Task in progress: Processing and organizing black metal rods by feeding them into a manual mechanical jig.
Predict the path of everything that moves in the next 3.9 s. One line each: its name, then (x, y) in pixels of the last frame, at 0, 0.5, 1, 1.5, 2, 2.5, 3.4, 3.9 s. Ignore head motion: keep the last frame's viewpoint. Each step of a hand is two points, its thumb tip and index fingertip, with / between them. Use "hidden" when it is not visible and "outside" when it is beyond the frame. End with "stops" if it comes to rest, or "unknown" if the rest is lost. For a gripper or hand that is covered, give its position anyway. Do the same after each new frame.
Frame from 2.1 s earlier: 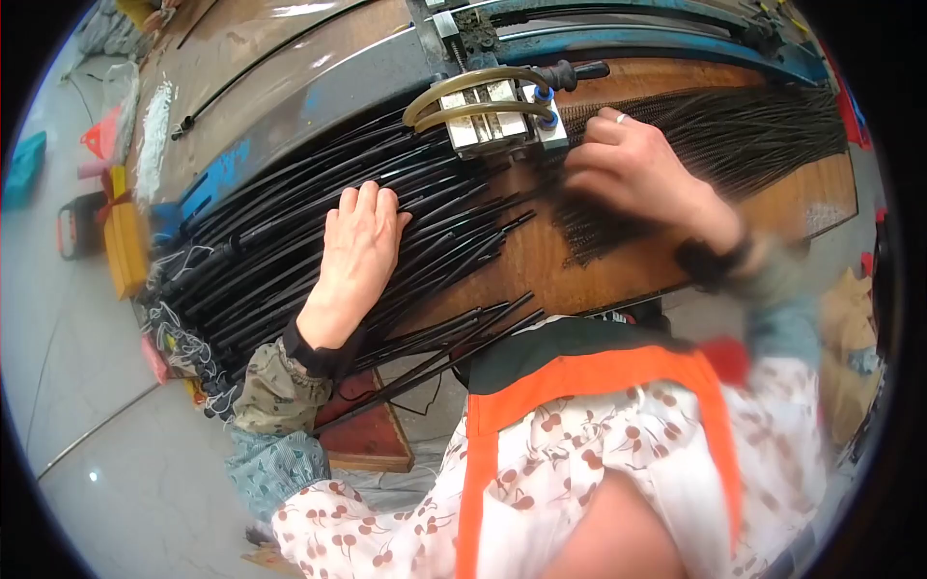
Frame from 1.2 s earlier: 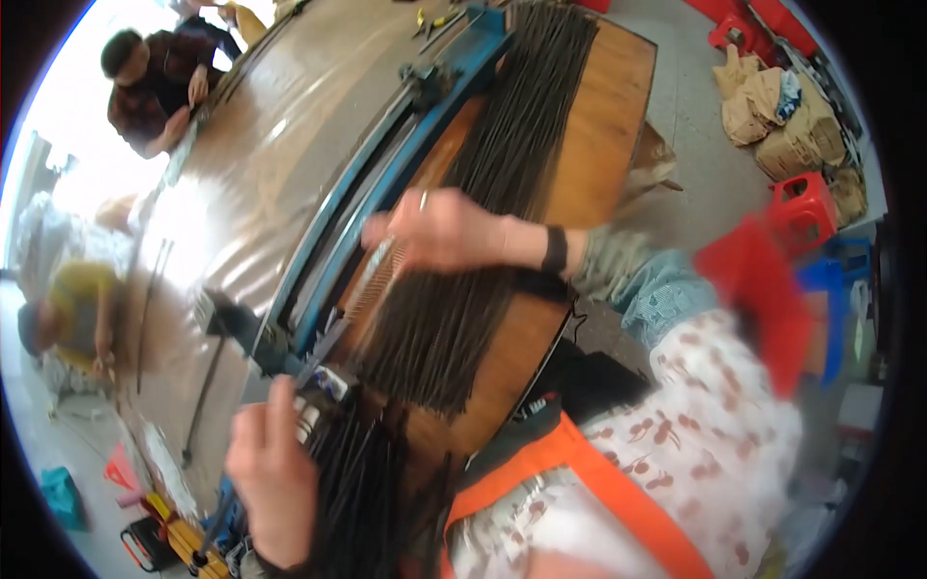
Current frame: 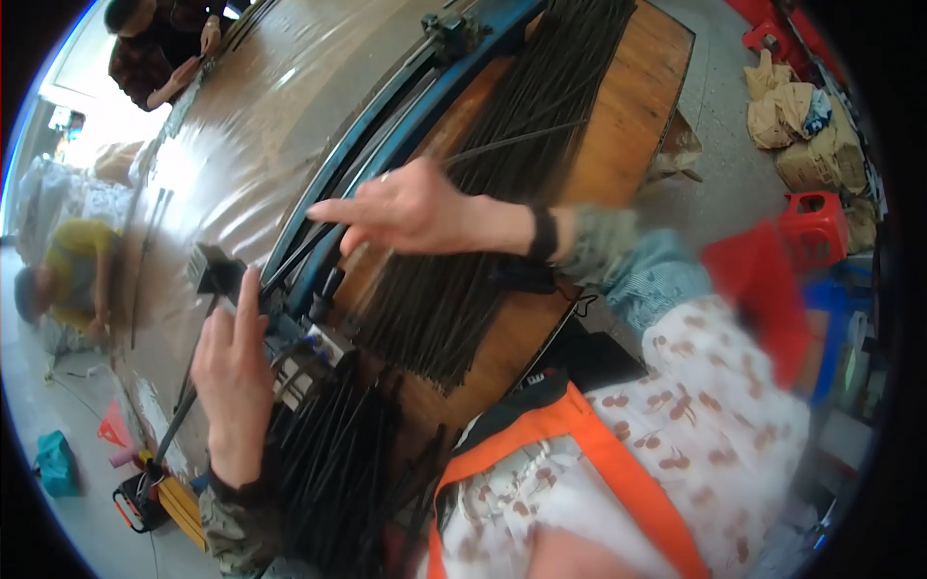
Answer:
black metal rod: (225, 340) (140, 523) (162, 535) (194, 424) (211, 420) (204, 402) (206, 409) (213, 419)
long coil spring: (449, 162) (225, 223) (217, 328) (363, 141) (357, 165) hidden hidden (328, 196)
left hand: (251, 324)/(254, 272) (136, 447)/(119, 433) (186, 473)/(174, 463) (235, 344)/(231, 342) (253, 326)/(257, 331) (249, 337)/(248, 345) (245, 346)/(243, 349) (260, 333)/(257, 329)
right hand: (349, 247)/(313, 211) (239, 279)/(235, 274) (249, 339)/(252, 326) (419, 54)/(416, 52) (427, 65)/(427, 62) (400, 212)/(378, 208) (372, 148)/(349, 141) (367, 132)/(371, 128)

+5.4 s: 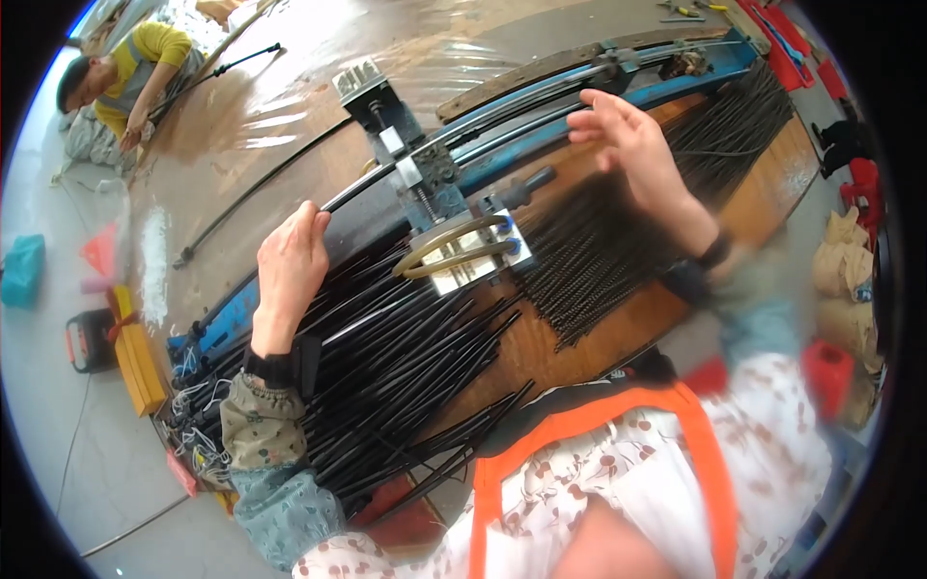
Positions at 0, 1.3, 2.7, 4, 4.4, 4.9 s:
black metal rod: (304, 224) (340, 22) stops
black metal rod: hidden hidden (570, 314) (539, 317) (537, 335) (522, 339)
long coil spring: hidden hidden (796, 185) (808, 117) (774, 84) (733, 173)
left hand: (321, 216)/(311, 228) (138, 484)/(152, 496) (599, 299)/(585, 306) (523, 349)/(539, 313) (516, 365)/(537, 330) (517, 357)/(533, 331)
right hand: (592, 109)/(577, 107) (332, 324)/(324, 384) (819, 207)/(805, 192) (790, 90)/(791, 82) (769, 65)/(770, 65) (736, 163)/(737, 161)

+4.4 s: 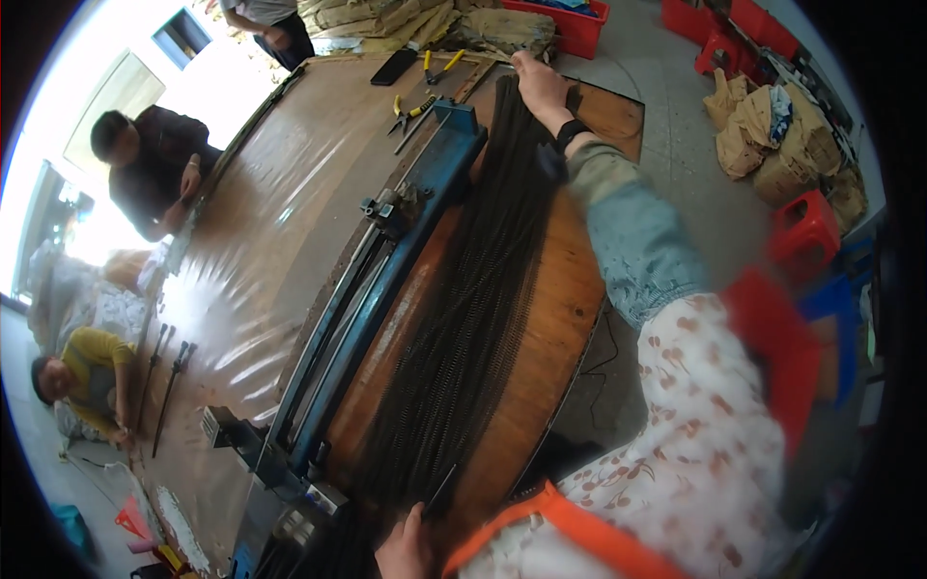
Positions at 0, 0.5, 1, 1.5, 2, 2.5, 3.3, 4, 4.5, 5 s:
black metal rod: (423, 510) (415, 516) (417, 537) (418, 537) (423, 535) (401, 546) (352, 550) (363, 547) (264, 447) (260, 426)
long coil spring: (529, 80) (537, 229) (572, 188) (565, 184) (544, 196) hidden hidden hidden hidden hidden
long coil spring: hidden hidden hidden hidden hidden hidden (440, 378) (485, 369) (482, 244) (486, 222)
left hand: (419, 536)/(418, 508) (420, 529)/(420, 507) (433, 534)/(431, 510) (445, 517)/(438, 496) (447, 515)/(440, 496) (420, 528)/(411, 501) (364, 541)/(350, 519) (375, 536)/(364, 509) (270, 446)/(270, 421) (269, 422)/(269, 394)
right hand: (509, 68)/(513, 64) (534, 216)/(533, 215) (505, 233)/(505, 227) (486, 234)/(482, 229) (475, 230)/(477, 225) (424, 341)/(414, 322) (404, 434)/(383, 424) (420, 473)/(400, 461) (401, 323)/(372, 277) (380, 301)/(359, 278)

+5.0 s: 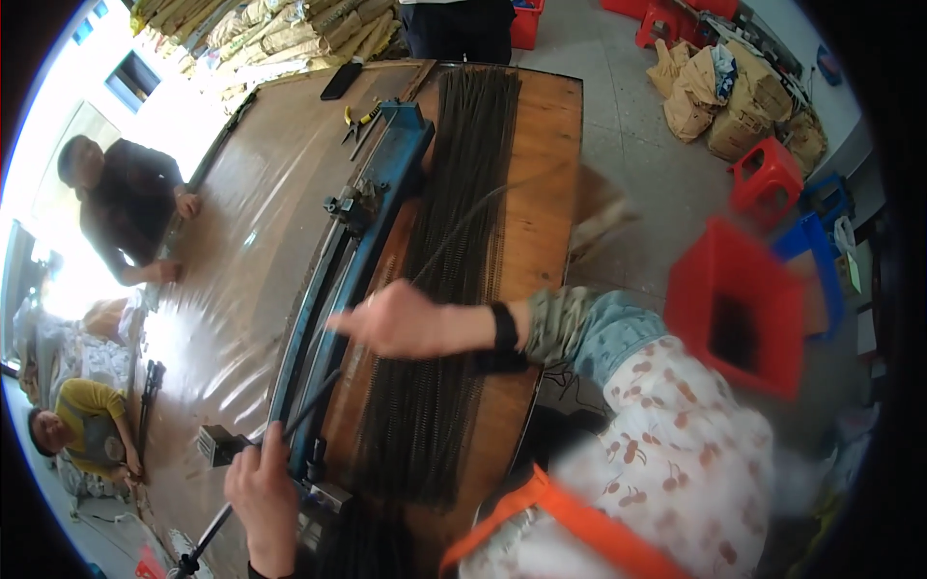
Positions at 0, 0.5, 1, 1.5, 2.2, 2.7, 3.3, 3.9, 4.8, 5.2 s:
black metal rod: (261, 460) (256, 515) (271, 537) (270, 550) outside outside outside (234, 564) (240, 530) (232, 562)
long coil spring: (442, 249) (418, 328) (414, 361) (372, 387) (185, 427) (242, 494) (300, 309) hidden hidden hidden
left hand: (269, 456)/(264, 431) (253, 513)/(245, 490) (265, 544)/(260, 534) (276, 535)/(272, 520) outside outside (251, 487)/(247, 491) (261, 489)/(261, 495) (252, 485)/(251, 492) (278, 529)/(271, 531)
right hand: (352, 334)/(330, 316) (315, 416)/(298, 394) (321, 445)/(312, 432) (332, 475)/(286, 462) (229, 477)/(230, 472) (245, 472)/(240, 468) (332, 232)/(329, 231) (332, 274)/(306, 278) (337, 432)/(317, 428) (415, 456)/(397, 450)

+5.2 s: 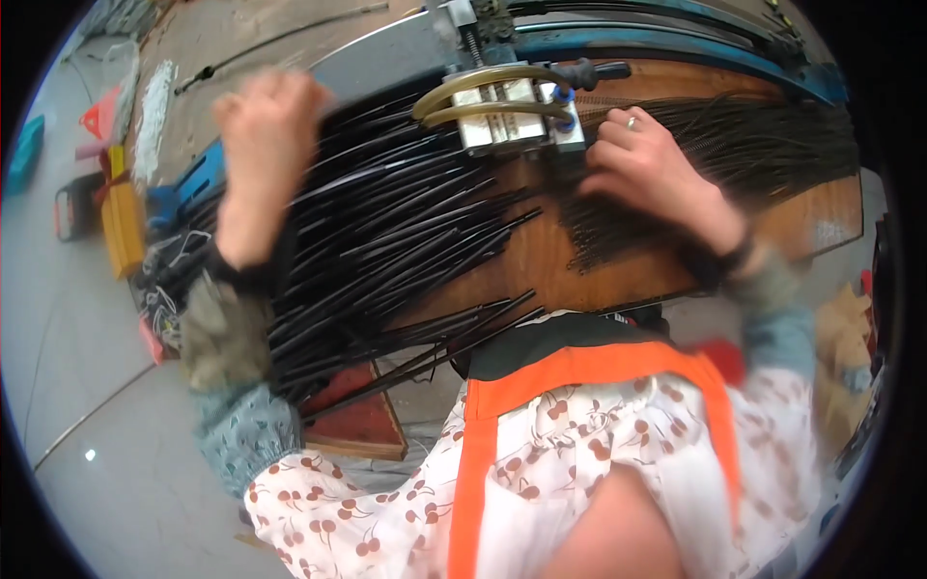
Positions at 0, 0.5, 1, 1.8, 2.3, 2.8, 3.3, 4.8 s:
black metal rod: hidden (363, 253) (367, 291) (494, 215) outside outside (436, 30) (262, 71)
long coil spring: hidden hidden hidden (695, 197) (757, 90) (771, 120) (745, 100) outside
left hand: (322, 101)/(309, 97) (409, 241)/(413, 217) (510, 221)/(488, 208) (523, 213)/(524, 175) (556, 19)/outside (528, 6)/outside (473, 42)/(526, 9) (367, 27)/(366, 21)
right hand: (595, 187)/(604, 163) (556, 196)/(557, 180) (606, 197)/(584, 179) (627, 200)/(620, 168) (712, 72)/(719, 40) (723, 72)/(735, 41) (650, 78)/(673, 31) (778, 28)/(775, 28)

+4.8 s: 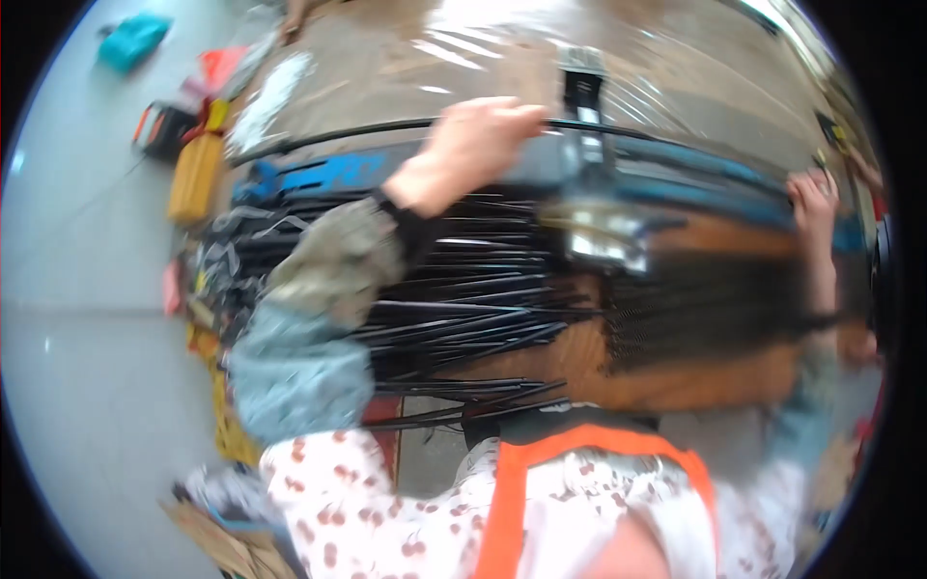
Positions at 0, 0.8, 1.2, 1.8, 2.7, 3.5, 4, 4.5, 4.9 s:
black metal rod: (442, 123) (425, 150) (437, 149) (423, 154) (394, 119) (394, 119) (394, 119) hidden hidden
black metal rod: hidden hidden hidden hidden (404, 247) (469, 281) (509, 273) (624, 147) (653, 147)
long coil spring: hidden hidden hidden hidden hidden (671, 278) (711, 283) (780, 250) (798, 243)
left hand: (517, 130)/(516, 125) (520, 141)/(506, 142) (517, 140)/(500, 143) (486, 150)/(478, 152) (469, 257)/(461, 250) (479, 293)/(502, 267) (509, 284)/(531, 258) (618, 155)/(641, 145) (658, 161)/(679, 152)
right hand: (795, 184)/(793, 185) (769, 197)/(767, 175) (704, 254)/(708, 238) (639, 239)/(639, 220) (647, 286)/(649, 275) (608, 283)/(611, 273) (623, 283)/(629, 263) (729, 232)/(751, 191) (760, 220)/(772, 200)

